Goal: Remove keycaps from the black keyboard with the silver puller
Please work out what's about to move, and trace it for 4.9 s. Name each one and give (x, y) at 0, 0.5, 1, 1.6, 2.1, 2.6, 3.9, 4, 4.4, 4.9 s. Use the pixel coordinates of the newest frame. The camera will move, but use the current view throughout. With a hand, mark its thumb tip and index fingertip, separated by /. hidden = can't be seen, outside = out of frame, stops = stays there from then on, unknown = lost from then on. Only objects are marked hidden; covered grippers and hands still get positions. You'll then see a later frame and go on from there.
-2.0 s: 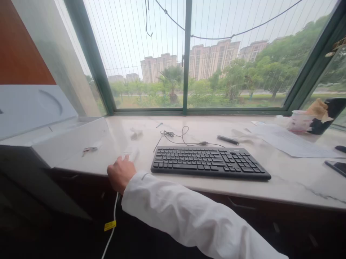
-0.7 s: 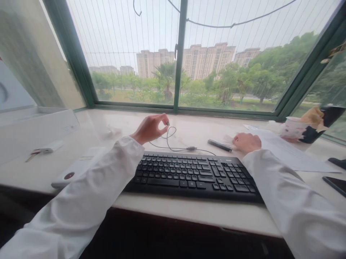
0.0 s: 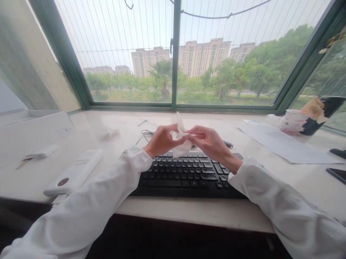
small black keycap: (179, 132) (184, 136) (190, 140) (189, 140) hidden hidden hidden hidden hidden (191, 142)
white wipe: (182, 140) (186, 140) (193, 149) (194, 147) (192, 146) (196, 148) (206, 152) (206, 152) (203, 149) (204, 153)
left hand: (187, 138)/(183, 136) (191, 144)/(181, 144) (194, 149)/(190, 136) (188, 139)/(185, 140) (180, 139)/(185, 139) (186, 139)/(185, 141) (194, 145)/(190, 144) (193, 144)/(188, 145) (189, 140)/(187, 142) (194, 147)/(188, 144)
right hand: (186, 135)/(186, 138) (188, 139)/(185, 140) (194, 136)/(186, 143) (192, 140)/(189, 145) (190, 142)/(184, 137) (189, 142)/(188, 140) (194, 139)/(191, 149) (195, 140)/(190, 147) stops

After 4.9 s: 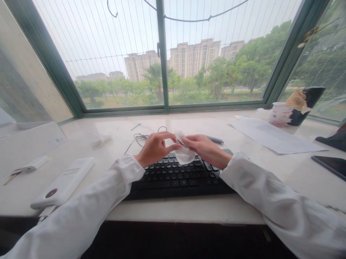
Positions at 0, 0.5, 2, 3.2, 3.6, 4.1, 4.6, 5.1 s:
white wipe: (184, 152) (182, 150) (177, 160) (181, 151) (187, 150) (192, 150) (189, 158) (190, 156)
left hand: (182, 146)/(177, 144) (178, 143)/(175, 144) (178, 145)/(177, 140) (178, 136)/(179, 145) (178, 141)/(178, 147) (180, 136)/(183, 142) (181, 143)/(181, 138) (181, 143)/(180, 133)
right hand: (180, 138)/(178, 147) (180, 142)/(176, 143) (179, 139)/(174, 149) (179, 140)/(178, 141) (181, 139)/(182, 140) (186, 131)/(179, 136) (181, 136)/(174, 143) (179, 139)/(174, 147)

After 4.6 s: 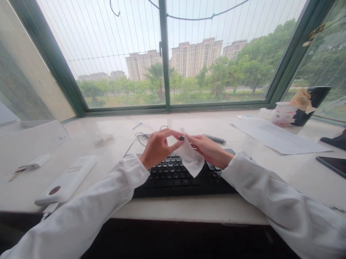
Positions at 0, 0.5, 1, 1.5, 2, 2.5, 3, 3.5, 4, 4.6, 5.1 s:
white wipe: (191, 157) (192, 155) (194, 153) (194, 149) (194, 150) (193, 150) (196, 159) (196, 159) (199, 151) (233, 135) (239, 140)
left hand: (183, 142)/(183, 137) (184, 142)/(182, 132) (181, 137)/(176, 139) (176, 133)/(179, 133) (176, 132)/(172, 135) (169, 130)/(173, 127) (185, 143)/(177, 141) (183, 144)/(180, 139) (180, 140)/(178, 138) (179, 140)/(175, 139) (176, 138)/(172, 139)
right hand: (184, 135)/(177, 142) (181, 138)/(177, 146) (185, 134)/(179, 142) (187, 132)/(182, 140) (187, 133)/(182, 139) (185, 133)/(183, 141) (182, 138)/(183, 149) (183, 136)/(182, 148) (187, 132)/(183, 140) (222, 120)/(223, 119) (234, 125)/(233, 122)

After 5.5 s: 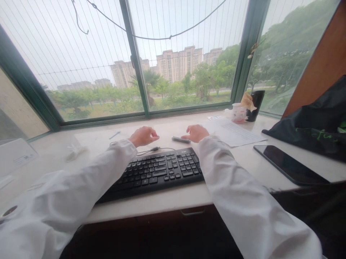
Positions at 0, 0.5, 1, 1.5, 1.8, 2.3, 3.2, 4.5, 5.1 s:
black keyboard: (157, 171) (157, 171) (157, 171) (157, 171) (149, 174) (147, 174) (127, 167) stops
small black keycap: (150, 141) (161, 138) (170, 136) (170, 136) (170, 136) (170, 136) hidden hidden hidden
silver keycap puller: (181, 140) (184, 130) (187, 121) (192, 118) (192, 124) (192, 123) (167, 128) (147, 137) (145, 139)
left hand: (159, 138)/(156, 139) (170, 137)/(169, 136) (169, 133)/(167, 133) (179, 164)/(175, 149) (177, 196)/(180, 153) (179, 192)/(180, 147) (158, 139)/(157, 139) (156, 146)/(153, 149) (157, 146)/(156, 149)
right hand: (182, 137)/(187, 133) (188, 133)/(189, 132) (188, 126)/(191, 125) (189, 124)/(194, 119) (194, 129)/(194, 125) (193, 127)/(193, 122) (166, 136)/(167, 138) (158, 142)/(161, 143) (157, 146)/(157, 147)

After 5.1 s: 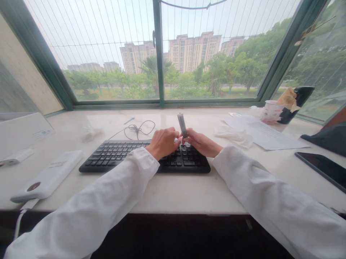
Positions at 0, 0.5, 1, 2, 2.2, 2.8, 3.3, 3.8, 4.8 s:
silver keycap puller: (183, 128) (190, 125) stops
left hand: (182, 138)/(178, 141) (182, 141)/(181, 143) (190, 146)/(187, 145) (189, 145)/(188, 145) (189, 145)/(188, 146) (189, 145)/(187, 146) (186, 142)/(188, 145) (185, 142)/(191, 142) (189, 145)/(191, 143)
right hand: (184, 138)/(182, 139) (187, 134)/(186, 136) (188, 133)/(187, 133) (189, 133)/(187, 133) (189, 134)/(187, 133) (190, 132)/(188, 133) (186, 135)/(188, 136) (185, 136)/(187, 139) (183, 135)/(185, 141)

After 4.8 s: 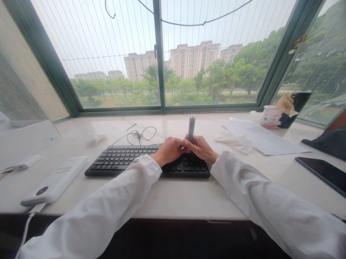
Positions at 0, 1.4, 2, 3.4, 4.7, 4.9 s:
right hand: (183, 141)/(185, 147) (185, 138)/(190, 146) (186, 137)/(191, 145) (185, 140)/(190, 146) (188, 146)/(190, 146) (190, 148)/(190, 147)

